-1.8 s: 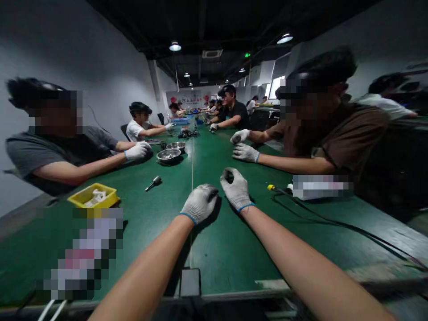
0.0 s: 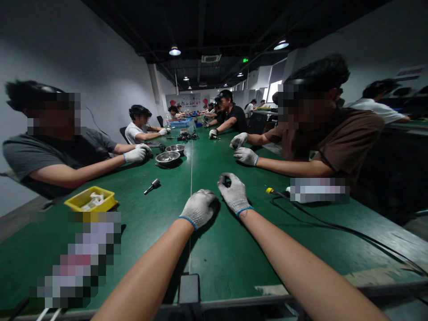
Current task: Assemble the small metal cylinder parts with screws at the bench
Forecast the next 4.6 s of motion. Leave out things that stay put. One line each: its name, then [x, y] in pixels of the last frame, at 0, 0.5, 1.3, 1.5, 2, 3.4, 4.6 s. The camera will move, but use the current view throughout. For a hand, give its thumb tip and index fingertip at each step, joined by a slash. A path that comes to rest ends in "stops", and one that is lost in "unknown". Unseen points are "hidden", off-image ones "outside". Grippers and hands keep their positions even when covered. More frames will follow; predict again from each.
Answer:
left hand: [215, 203]/[217, 204] [217, 204]/[220, 204] [215, 203]/[217, 204] [215, 202]/[217, 204] [210, 196]/[211, 198] [205, 191]/[208, 191] [205, 191]/[208, 192]

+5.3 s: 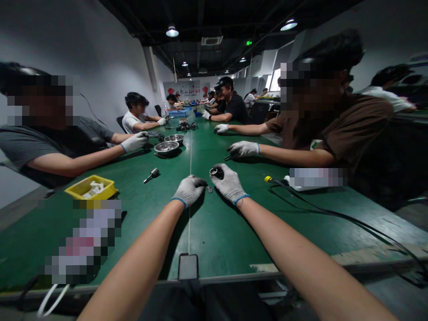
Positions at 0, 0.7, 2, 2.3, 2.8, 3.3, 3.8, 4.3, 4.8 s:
black metal cylinder with silver rim: [217, 172] [216, 174] [212, 176] [211, 177] [210, 179] [208, 178] [210, 178] stops
left hand: [202, 187]/[207, 184] [205, 187]/[206, 188] [203, 174]/[205, 174] [203, 176]/[205, 175] [203, 176]/[204, 175] [203, 177]/[203, 177] [203, 177]/[204, 177] [204, 177]/[205, 175] [203, 184]/[210, 177]
right hand: [212, 176]/[212, 170] [210, 177]/[210, 173] [207, 179]/[204, 172] [206, 181]/[201, 173] [205, 182]/[200, 174] [205, 183]/[199, 174] [206, 183]/[200, 174] [206, 182]/[200, 174] [208, 180]/[203, 172]

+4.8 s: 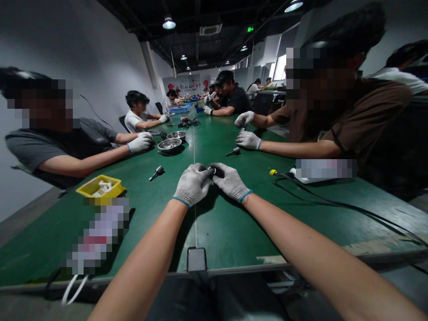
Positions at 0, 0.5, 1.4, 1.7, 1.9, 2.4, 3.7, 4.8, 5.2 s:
left hand: [207, 179]/[214, 172] [205, 179]/[208, 175] [210, 182]/[211, 183] [207, 177]/[209, 177] [207, 172]/[208, 173] [209, 171]/[211, 170] [212, 172]/[207, 171] [214, 171]/[210, 173] [212, 171]/[215, 169]

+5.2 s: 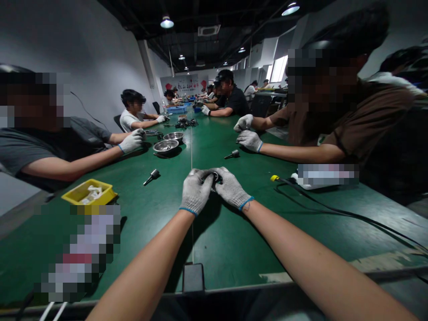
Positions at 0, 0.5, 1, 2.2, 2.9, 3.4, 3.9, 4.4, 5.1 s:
left hand: [210, 176]/[214, 174] [202, 180]/[207, 178] [208, 188]/[212, 187] [209, 176]/[211, 176] [209, 176]/[210, 177] stops
right hand: [213, 183]/[205, 174] [209, 179]/[207, 172] [209, 173]/[211, 169] [211, 184]/[206, 177] [210, 184]/[206, 176] stops

